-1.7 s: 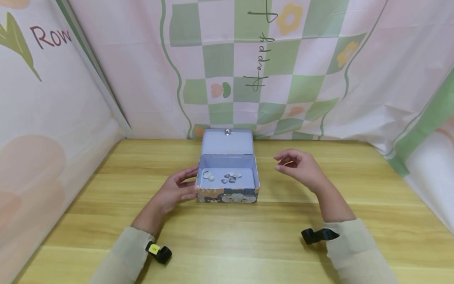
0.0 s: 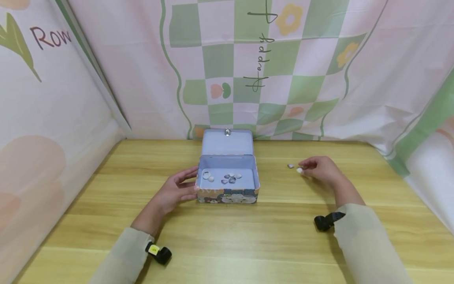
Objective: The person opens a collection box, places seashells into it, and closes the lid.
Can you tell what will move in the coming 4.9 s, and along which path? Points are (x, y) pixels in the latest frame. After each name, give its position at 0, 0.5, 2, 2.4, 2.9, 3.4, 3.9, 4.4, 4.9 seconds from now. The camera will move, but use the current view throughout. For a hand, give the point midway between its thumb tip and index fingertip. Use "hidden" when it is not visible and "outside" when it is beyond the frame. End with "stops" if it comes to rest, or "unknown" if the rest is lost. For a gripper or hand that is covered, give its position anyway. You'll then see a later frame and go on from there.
small white seashell: (299, 170) (300, 170) (289, 169) (281, 165) (271, 161) (261, 155) (251, 151) (236, 152) (221, 162)
right hand: (310, 169) (309, 170) (298, 169) (291, 165) (280, 160) (271, 155) (260, 151) (246, 153) (231, 162)

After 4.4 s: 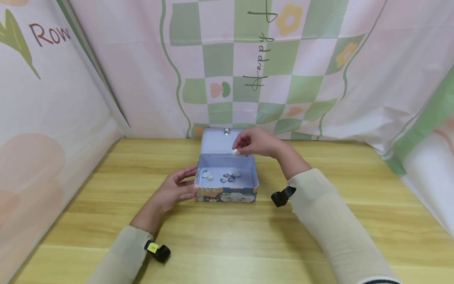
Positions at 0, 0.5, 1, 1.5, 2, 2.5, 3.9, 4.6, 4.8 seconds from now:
small white seashell: (235, 151) (220, 161) (213, 165) (210, 187) (210, 187) (210, 187) (210, 187) hidden hidden
right hand: (245, 152) (231, 161) (224, 164) (231, 159) (239, 157) (248, 161) (287, 164) (302, 163) (304, 163)

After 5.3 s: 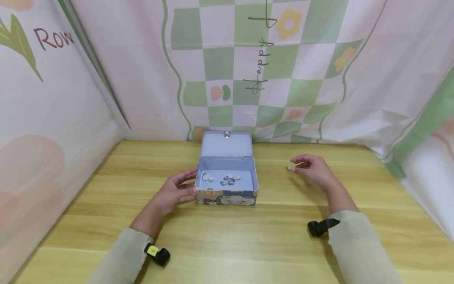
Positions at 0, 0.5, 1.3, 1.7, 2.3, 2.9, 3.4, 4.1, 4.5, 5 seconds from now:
small gray-purple seashell: (289, 168) (289, 168) (289, 170) (289, 170) (285, 166) (277, 163) (270, 160) (259, 157) (249, 155) (238, 152)
right hand: (301, 165) (298, 167) (297, 169) (296, 169) (294, 167) (285, 163) (278, 163) (267, 158) (257, 157) (246, 156)

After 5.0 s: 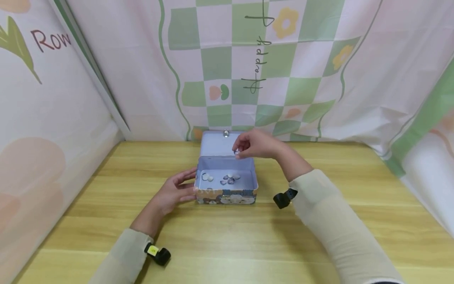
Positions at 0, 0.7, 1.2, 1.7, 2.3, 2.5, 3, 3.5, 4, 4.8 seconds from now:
small gray-purple seashell: (237, 151) (222, 156) (218, 156) hidden hidden hidden hidden hidden hidden hidden
left hand: (207, 179) (206, 179) (207, 179) (207, 179) (207, 180) (207, 179) (206, 175) (206, 164) (205, 154) (210, 150)
right hand: (245, 155) (231, 159) (227, 158) (231, 158) (243, 158) (250, 158) (260, 158) (266, 154) (267, 151) (262, 147)

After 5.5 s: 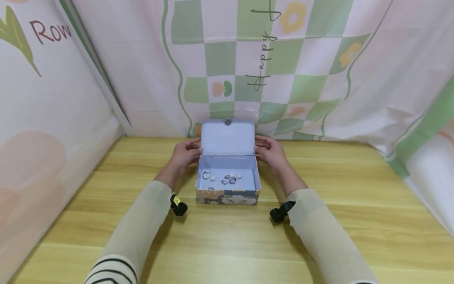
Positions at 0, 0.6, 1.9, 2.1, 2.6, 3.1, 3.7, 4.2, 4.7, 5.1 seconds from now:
bear-print tin box with hinged lid: (228, 164) (228, 163) (228, 162) (228, 163) (228, 165) (229, 167) (228, 171) (230, 173) stops
left hand: (211, 144) (210, 141) (208, 138) (208, 137) (207, 135) (206, 140) (206, 148) (209, 157) (213, 165) (214, 171)
right hand: (265, 143) (265, 141) (266, 137) (267, 138) (269, 145) (256, 157) (239, 162) (240, 171) (243, 182) (243, 191)

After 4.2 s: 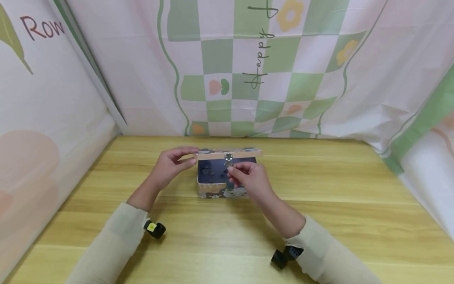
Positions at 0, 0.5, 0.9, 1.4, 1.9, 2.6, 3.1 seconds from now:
left hand: (206, 156) (210, 164) (212, 169) (213, 176) stops
right hand: (238, 169) (241, 181) (241, 190) (241, 196) (241, 195) (243, 192) (250, 194)

